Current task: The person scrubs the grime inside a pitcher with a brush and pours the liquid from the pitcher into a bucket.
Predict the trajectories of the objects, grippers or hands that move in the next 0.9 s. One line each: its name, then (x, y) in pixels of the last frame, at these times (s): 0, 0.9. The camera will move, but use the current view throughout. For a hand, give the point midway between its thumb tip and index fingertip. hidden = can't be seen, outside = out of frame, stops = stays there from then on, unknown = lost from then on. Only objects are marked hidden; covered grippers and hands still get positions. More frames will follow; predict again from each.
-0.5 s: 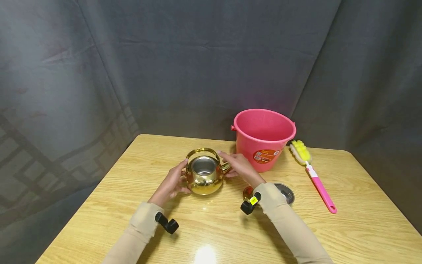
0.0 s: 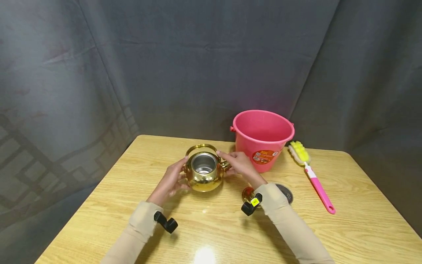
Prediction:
gold metal teapot: (204, 172) (209, 160)
left hand: (190, 159) (194, 147)
right hand: (223, 159) (229, 146)

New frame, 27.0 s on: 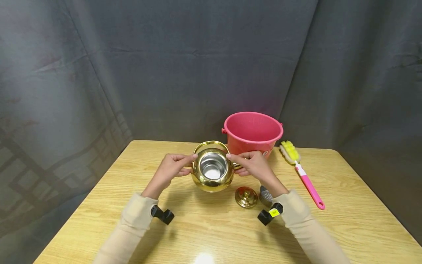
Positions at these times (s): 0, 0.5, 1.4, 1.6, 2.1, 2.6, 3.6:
gold metal teapot: (213, 170) (210, 177) (205, 179) stops
left hand: (197, 159) (196, 165) (190, 168) stops
right hand: (232, 160) (229, 167) (222, 166) (221, 164) (221, 162) (217, 167) (215, 176)

